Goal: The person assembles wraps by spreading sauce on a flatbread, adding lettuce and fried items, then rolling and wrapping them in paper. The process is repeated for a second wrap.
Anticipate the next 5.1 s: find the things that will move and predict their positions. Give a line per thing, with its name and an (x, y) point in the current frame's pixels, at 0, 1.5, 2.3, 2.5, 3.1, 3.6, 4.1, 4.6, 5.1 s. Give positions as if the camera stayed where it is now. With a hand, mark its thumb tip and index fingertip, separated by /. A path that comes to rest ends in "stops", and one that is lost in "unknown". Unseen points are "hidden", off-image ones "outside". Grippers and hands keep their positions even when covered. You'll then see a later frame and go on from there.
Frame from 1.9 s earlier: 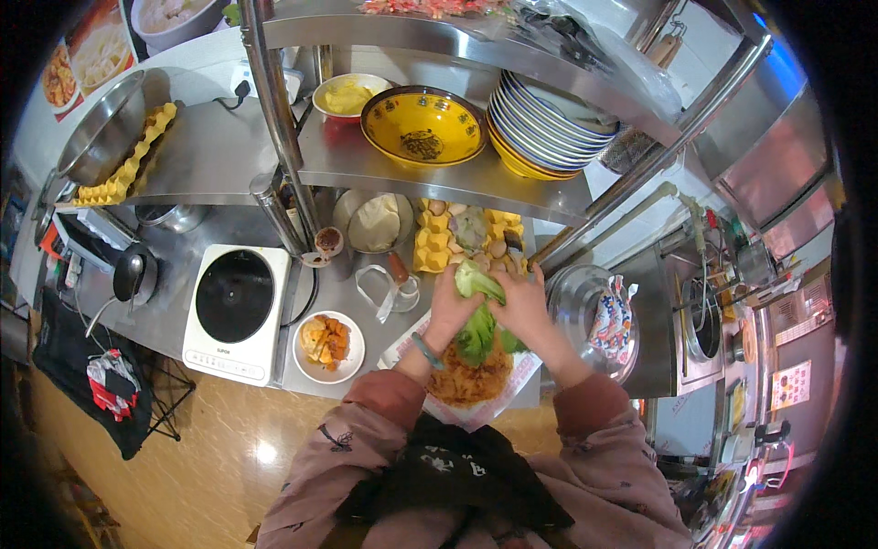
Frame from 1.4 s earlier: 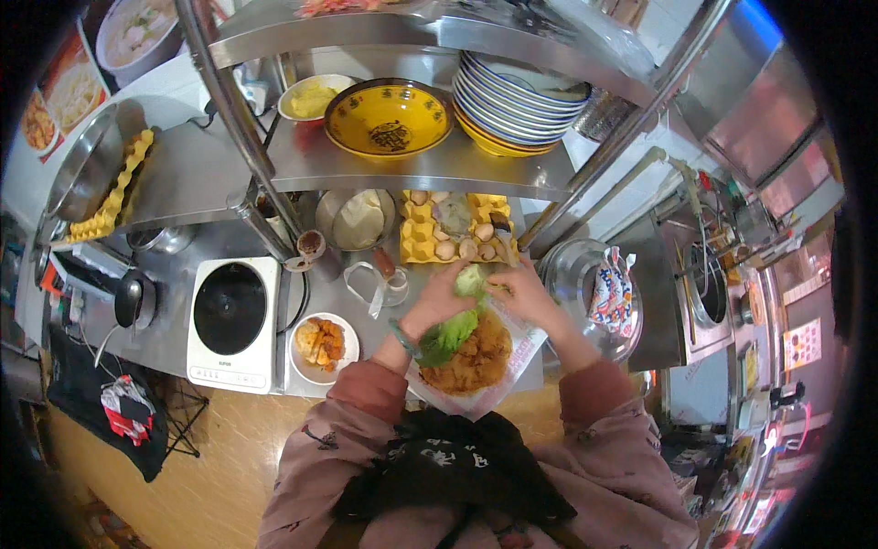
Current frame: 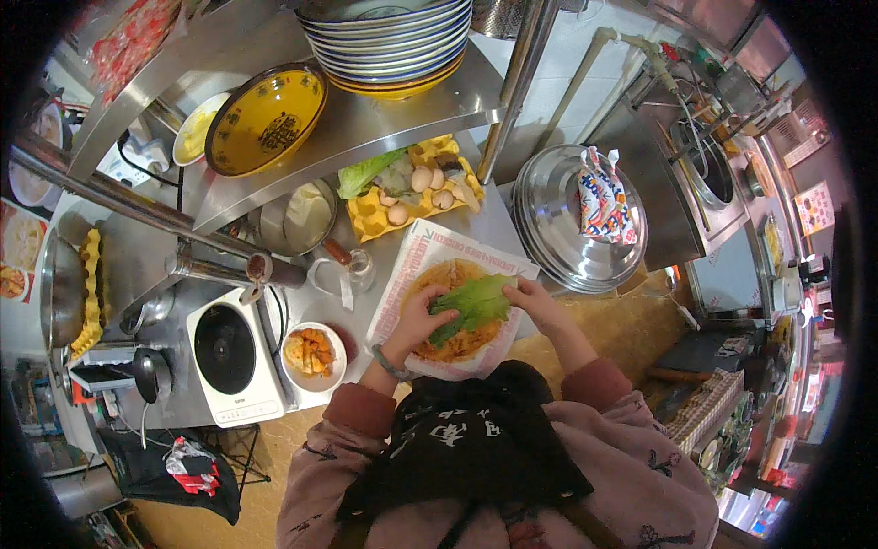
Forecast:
green lettuce leaves: (471, 302) (426, 316) (441, 311) stops
fried meat pieces: (318, 351) (318, 351) (334, 354) (333, 355) (331, 352) (326, 350) (332, 336) (450, 308) (455, 312)
left hand: (455, 316)/(451, 297) (432, 344)/(434, 330) (338, 369)/(333, 362) (337, 365)/(329, 352) (343, 360)/(336, 349) (342, 354)/(329, 344) (339, 341)/(335, 328) (449, 316)/(449, 303) (449, 323)/(445, 301)
right hand: (501, 287)/(496, 284) (424, 297)/(421, 288) (350, 344)/(335, 330) (345, 341)/(335, 328) (346, 342)/(341, 336) (342, 343)/(340, 336) (353, 338)/(346, 330) (457, 317)/(458, 299) (479, 314)/(471, 293)

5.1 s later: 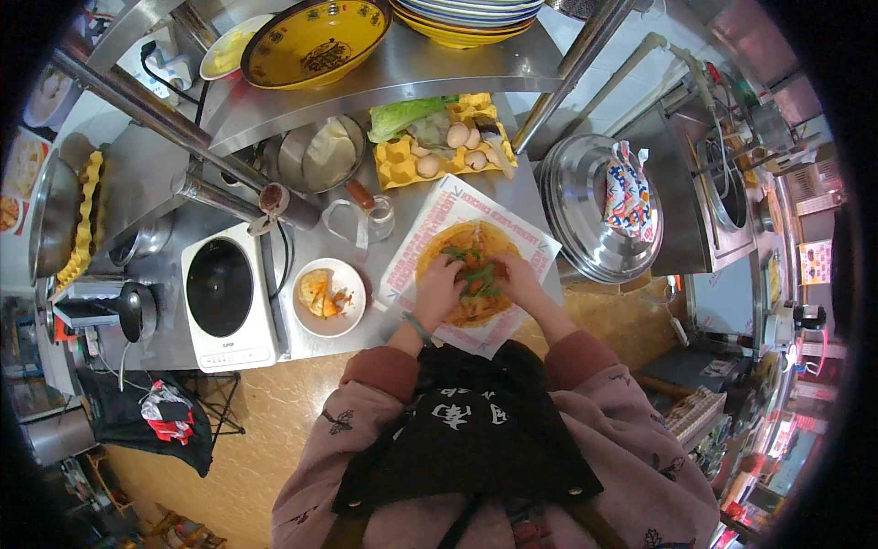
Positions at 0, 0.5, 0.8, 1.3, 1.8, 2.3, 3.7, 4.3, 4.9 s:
green lettuce leaves: (476, 276) (476, 276) (476, 276) (476, 276) (476, 276) (471, 265) stops
left hand: (462, 286)/(462, 263) (381, 282)/(381, 278) (340, 312)/(341, 299) (346, 308)/(349, 294) (389, 286)/(387, 277) (462, 290)/(463, 280) (461, 284)/(462, 276) (468, 287)/(472, 271) (458, 292)/(465, 269)
right hand: (493, 283)/(488, 260) (494, 283)/(494, 270) (498, 265)/(497, 258) (497, 267)/(494, 260) (518, 262)/(517, 253) (485, 294)/(486, 276) (484, 271)/(484, 260) (483, 287)/(480, 261) (483, 295)/(480, 269)

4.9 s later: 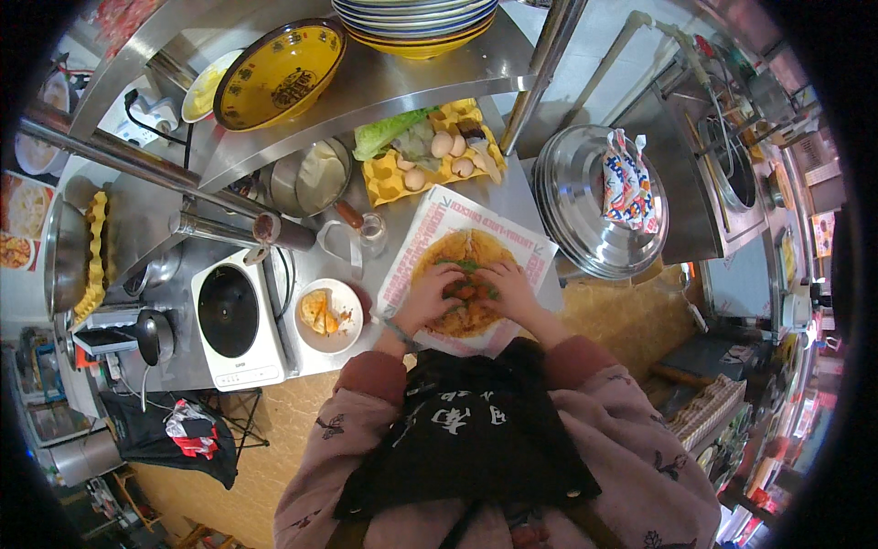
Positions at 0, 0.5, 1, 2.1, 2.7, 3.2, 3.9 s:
green lettuce leaves: (465, 268) (470, 271) (470, 271) (489, 279) (464, 271) (445, 265) hidden
round flatbread with sauce: (464, 283) (464, 283) (464, 283) (466, 279) (463, 262) (453, 263) (458, 253)
left hand: (456, 301)/(461, 278) (449, 303)/(450, 288) (457, 300)/(454, 286) (467, 293)/(473, 275) (472, 266)/(471, 261) (468, 301)/(467, 274) (460, 274)/(460, 255)
right hand: (482, 303)/(477, 277) (478, 312)/(477, 305) (475, 311)/(477, 299) (483, 334)/(485, 330) (475, 285)/(478, 277) (473, 267)/(473, 259) (472, 271)/(469, 261)

